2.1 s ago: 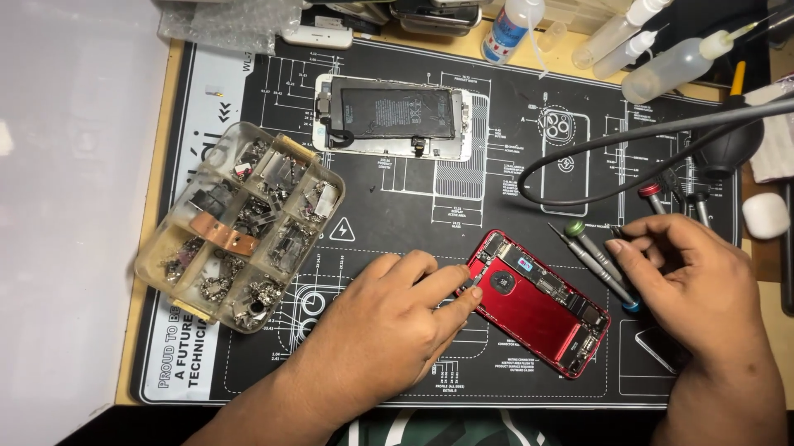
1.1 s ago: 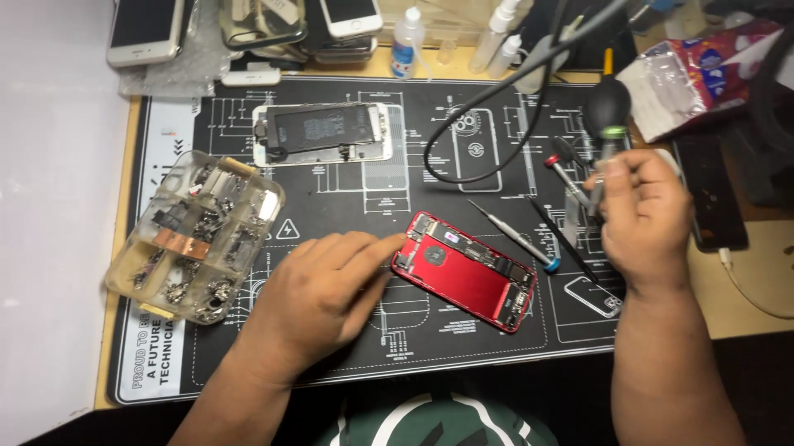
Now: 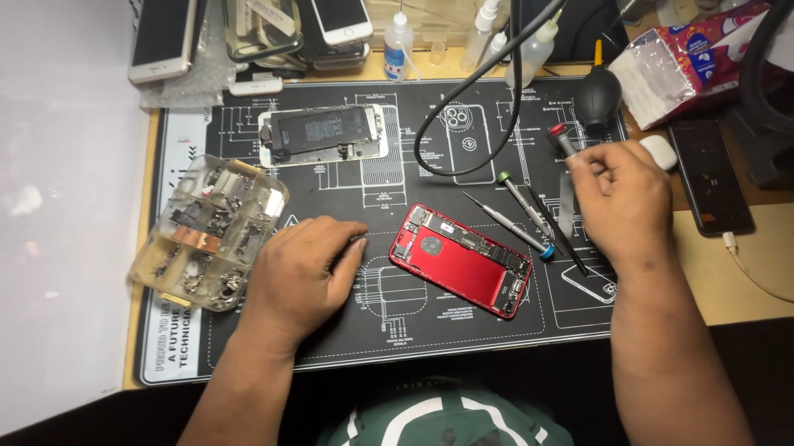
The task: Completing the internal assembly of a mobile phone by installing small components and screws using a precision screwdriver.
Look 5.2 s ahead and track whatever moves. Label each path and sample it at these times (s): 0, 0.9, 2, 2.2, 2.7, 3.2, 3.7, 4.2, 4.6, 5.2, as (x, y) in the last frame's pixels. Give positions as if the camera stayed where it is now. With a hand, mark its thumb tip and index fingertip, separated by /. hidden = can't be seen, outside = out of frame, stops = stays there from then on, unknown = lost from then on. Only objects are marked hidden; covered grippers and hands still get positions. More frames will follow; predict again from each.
red-capped precision screwdriver: (571, 151) (560, 182) (474, 168) (482, 162) (480, 165) (480, 164) (480, 169) (482, 169) (484, 169) (494, 174)
left hand: (357, 243)/(363, 235) (238, 285)/(226, 274) (401, 222)/(403, 192) (404, 215)/(405, 187) (412, 206)/(418, 201) (412, 209)/(418, 204) (412, 208)/(415, 211) (414, 217)/(409, 208) (413, 210)/(414, 209) (411, 210)/(411, 213)
right hand: (577, 160)/(580, 166) (500, 196)/(504, 177) (450, 182)/(448, 175) (464, 168)/(432, 180) (463, 165)/(458, 164) (464, 165)/(459, 165) (467, 168)/(460, 166) (469, 170)/(460, 167) (471, 169)/(461, 166) (477, 173)/(468, 172)

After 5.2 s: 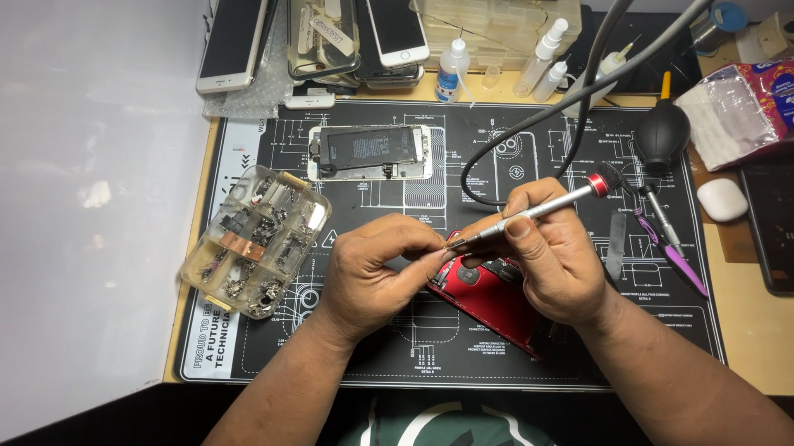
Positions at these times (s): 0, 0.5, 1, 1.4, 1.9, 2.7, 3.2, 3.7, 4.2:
red-capped precision screwdriver: (533, 213) (533, 214) (551, 209) (608, 204) (523, 231) (490, 243) stops
left hand: (445, 249)/(445, 253) (447, 248)/(447, 251) (455, 259)/(444, 249) (434, 267)/(430, 257) (440, 275)/(433, 263) stops
right hand: (517, 220)/(507, 215) (516, 222)/(506, 216) (527, 221)/(529, 213) (569, 206)/(557, 205) (500, 246)/(498, 233) (474, 257)/(471, 236) (472, 256)/(470, 241) (479, 250)/(475, 235) (473, 253)/(473, 239)

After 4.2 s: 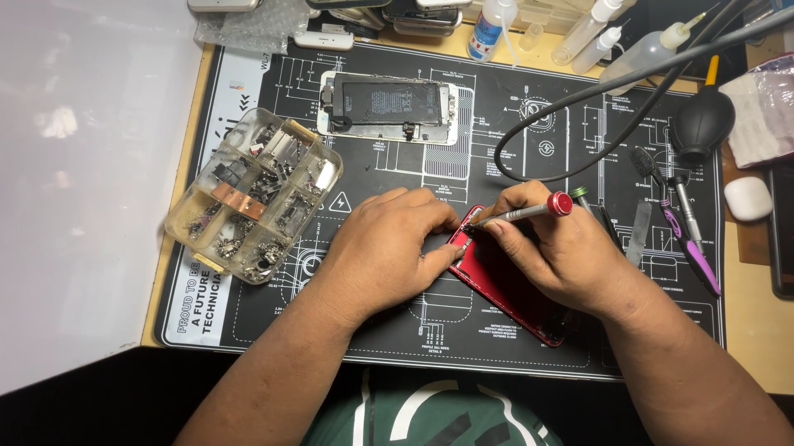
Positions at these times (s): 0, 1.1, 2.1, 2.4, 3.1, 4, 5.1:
red-capped precision screwdriver: (521, 214) (494, 213) (495, 211) (493, 211) (495, 209) (499, 209) (528, 253)
left hand: (462, 247)/(450, 235) (459, 244)/(450, 231) (459, 242)/(453, 229) (462, 242)/(452, 231) (460, 244)/(454, 229) (456, 240)/(457, 230) (460, 242)/(457, 252)
right hand: (499, 228)/(500, 213) (472, 234)/(505, 191) (506, 209)/(514, 176) (500, 205)/(511, 179) (506, 207)/(517, 168) (497, 211)/(514, 175) (536, 259)/(511, 244)

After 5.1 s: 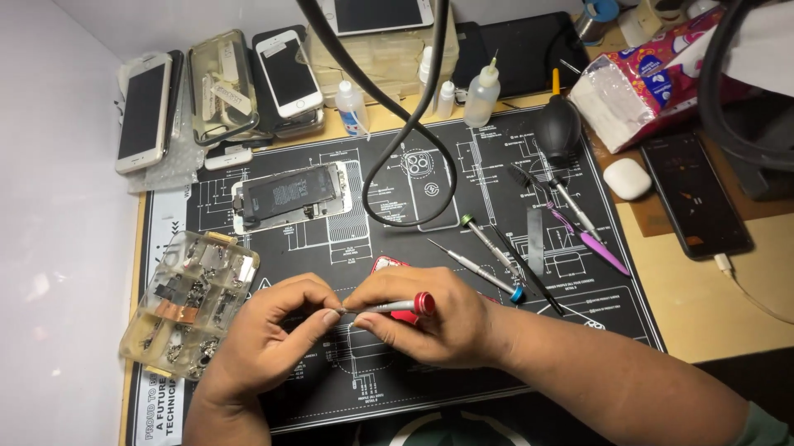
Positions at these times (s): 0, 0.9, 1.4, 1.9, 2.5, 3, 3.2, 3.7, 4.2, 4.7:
red-capped precision screwdriver: (388, 307) (380, 311) (444, 298) (592, 148) (543, 158) (495, 203) (475, 213) stops
green-capped precision screwdriver: (493, 248) (493, 248) (493, 248) (493, 248) (493, 248) (493, 248) (493, 248) (493, 248) (493, 248) (481, 234)
blue-capped precision screwdriver: (480, 271) (480, 271) (480, 271) (480, 271) (480, 271) (480, 271) (480, 271) (483, 275) (456, 264) (456, 264)
left hand: (332, 313)/(340, 320) (324, 314)/(330, 314) (298, 302)/(322, 279) (359, 199)/(349, 202) (383, 186)/(382, 191) (333, 223)/(338, 228) (365, 248)/(372, 247) (371, 249)/(380, 253) (343, 225)/(354, 224) (346, 229)/(357, 228)
right hand: (362, 321)/(348, 311) (357, 326)/(343, 311) (426, 308)/(405, 297) (565, 130)/(556, 133) (511, 165)/(522, 179) (485, 224)/(518, 217) (485, 226)/(512, 218) (466, 273)/(489, 265) (522, 205)/(527, 205) (474, 242)/(487, 235)

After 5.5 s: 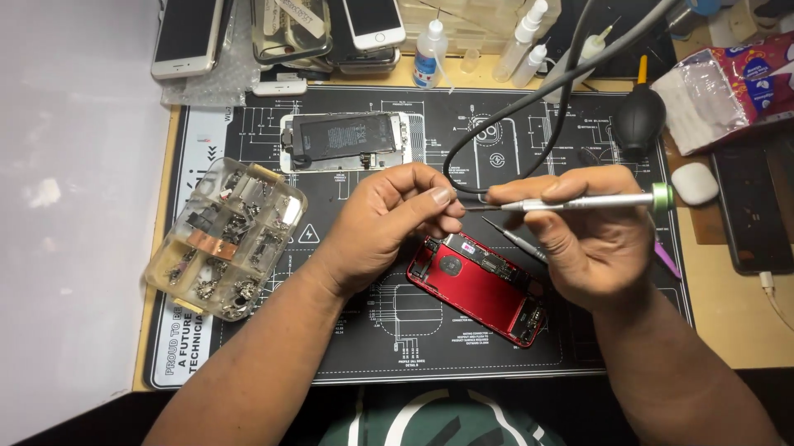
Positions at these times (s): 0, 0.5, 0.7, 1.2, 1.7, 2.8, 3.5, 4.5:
green-capped precision screwdriver: (577, 202) (558, 204) (564, 203) (570, 201) (564, 204) (494, 223) (523, 213) (507, 216)
left hand: (449, 193)/(451, 200) (453, 197)/(455, 202) (451, 196)/(456, 200) (454, 195)/(461, 201) (456, 196)/(463, 197) (446, 244)/(430, 233) (428, 235)/(426, 232) (429, 234)/(428, 234)
right hand: (536, 217)/(552, 193) (525, 217)/(543, 196) (531, 216)/(549, 195) (537, 214)/(563, 194) (529, 212)/(550, 194) (482, 242)/(467, 221) (508, 233)/(501, 209) (490, 231)/(482, 215)

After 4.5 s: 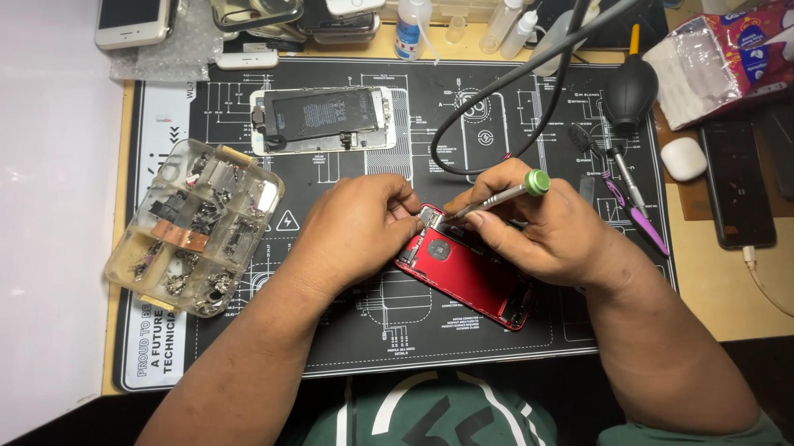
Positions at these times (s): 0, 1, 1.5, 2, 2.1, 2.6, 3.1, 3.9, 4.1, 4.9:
green-capped precision screwdriver: (496, 199) (466, 211) (452, 222) (436, 207) (434, 211) (438, 225) (435, 217) (436, 221) (476, 211) (525, 178)
left hand: (414, 220)/(413, 219) (415, 221)/(412, 220) (412, 227)/(409, 216) (407, 217)/(408, 218) (408, 217)/(410, 216) (405, 217)/(409, 216) (398, 212)/(409, 220) (400, 216)/(411, 219) (399, 219)/(410, 220) (404, 224)/(406, 215)
right hand: (478, 217)/(470, 199) (455, 232)/(444, 209) (434, 232)/(430, 222) (429, 222)/(447, 160) (428, 220)/(425, 182) (433, 233)/(427, 207) (434, 217)/(430, 196) (436, 221)/(427, 195) (473, 227)/(474, 196) (521, 177)/(552, 145)

